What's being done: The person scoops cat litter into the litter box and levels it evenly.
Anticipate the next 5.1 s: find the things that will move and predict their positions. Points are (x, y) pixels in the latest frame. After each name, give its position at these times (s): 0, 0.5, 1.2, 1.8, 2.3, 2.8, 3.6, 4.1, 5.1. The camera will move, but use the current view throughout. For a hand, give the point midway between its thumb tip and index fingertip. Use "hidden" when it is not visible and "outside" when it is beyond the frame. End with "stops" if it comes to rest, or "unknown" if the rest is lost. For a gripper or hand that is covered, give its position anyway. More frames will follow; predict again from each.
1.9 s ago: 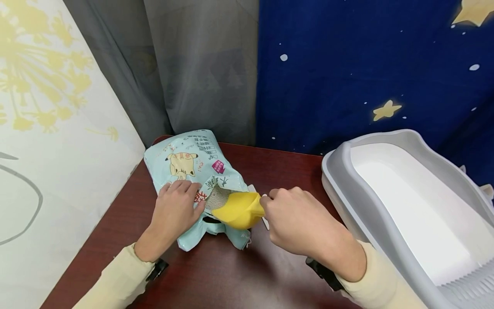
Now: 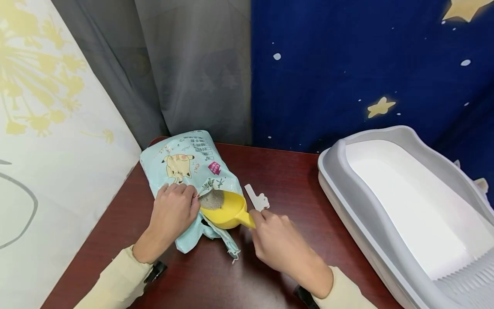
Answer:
yellow plastic scoop: (228, 211) (227, 209) (230, 210) (239, 215) (241, 217) (242, 219) (243, 220) (244, 222) (256, 232)
right hand: (248, 225) (244, 224) (248, 224) (259, 230) (264, 237) (264, 245) (266, 247) (270, 250) (284, 262)

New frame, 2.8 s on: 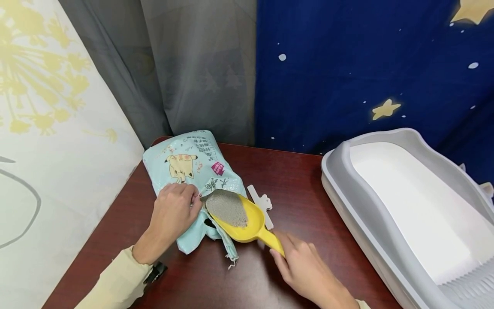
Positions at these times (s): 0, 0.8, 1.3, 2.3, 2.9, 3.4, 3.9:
yellow plastic scoop: (245, 221) (246, 221) (247, 223) (259, 233) (282, 236) (314, 232) (345, 226)
right hand: (267, 246) (269, 249) (273, 252) (288, 264) (315, 273) (344, 274) (377, 272)

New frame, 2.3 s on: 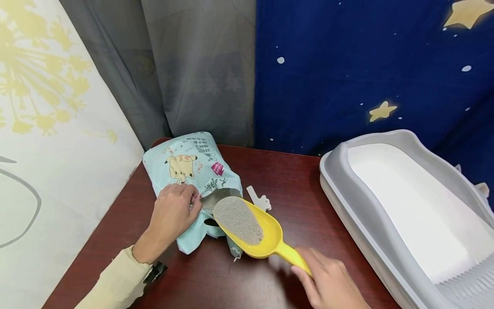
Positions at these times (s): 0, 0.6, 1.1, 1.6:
yellow plastic scoop: (259, 233) (281, 235) (313, 230) (343, 224)
right hand: (287, 263) (313, 271) (342, 272) (375, 270)

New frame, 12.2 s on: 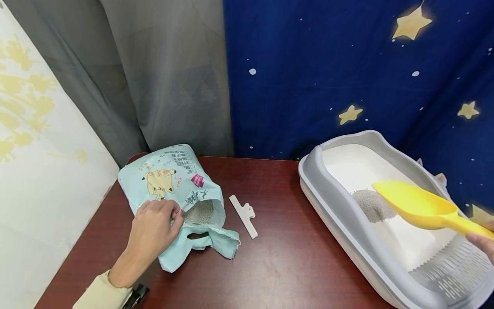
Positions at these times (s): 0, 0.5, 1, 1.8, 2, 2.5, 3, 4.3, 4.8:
yellow plastic scoop: hidden hidden hidden (331, 211) (325, 212) (304, 215) (286, 223) (241, 238) (228, 226)

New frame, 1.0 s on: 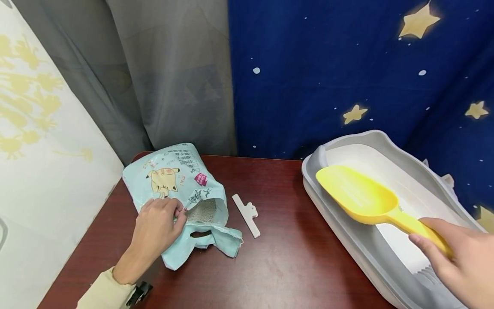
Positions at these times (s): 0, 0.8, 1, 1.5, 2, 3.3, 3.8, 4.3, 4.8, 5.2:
yellow plastic scoop: hidden (335, 211) (328, 212) (307, 215) (289, 223) (244, 237) (231, 224) (238, 221) stops

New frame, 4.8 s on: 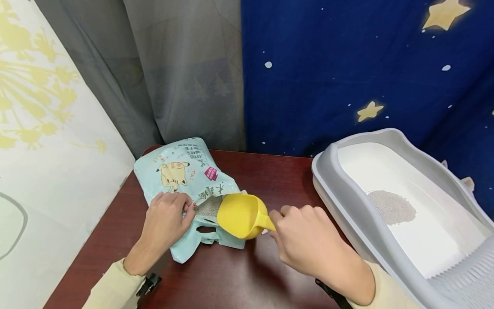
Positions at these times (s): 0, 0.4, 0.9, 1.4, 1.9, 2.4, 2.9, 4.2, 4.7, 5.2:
yellow plastic scoop: (246, 217) (243, 218) (239, 218) (233, 218) (229, 218) (225, 217) (228, 219) (238, 224) (240, 228) (244, 232)
right hand: (271, 230) (270, 229) (269, 228) (259, 230) (252, 233) (247, 234) (250, 238) (264, 250) (268, 256) (270, 257)

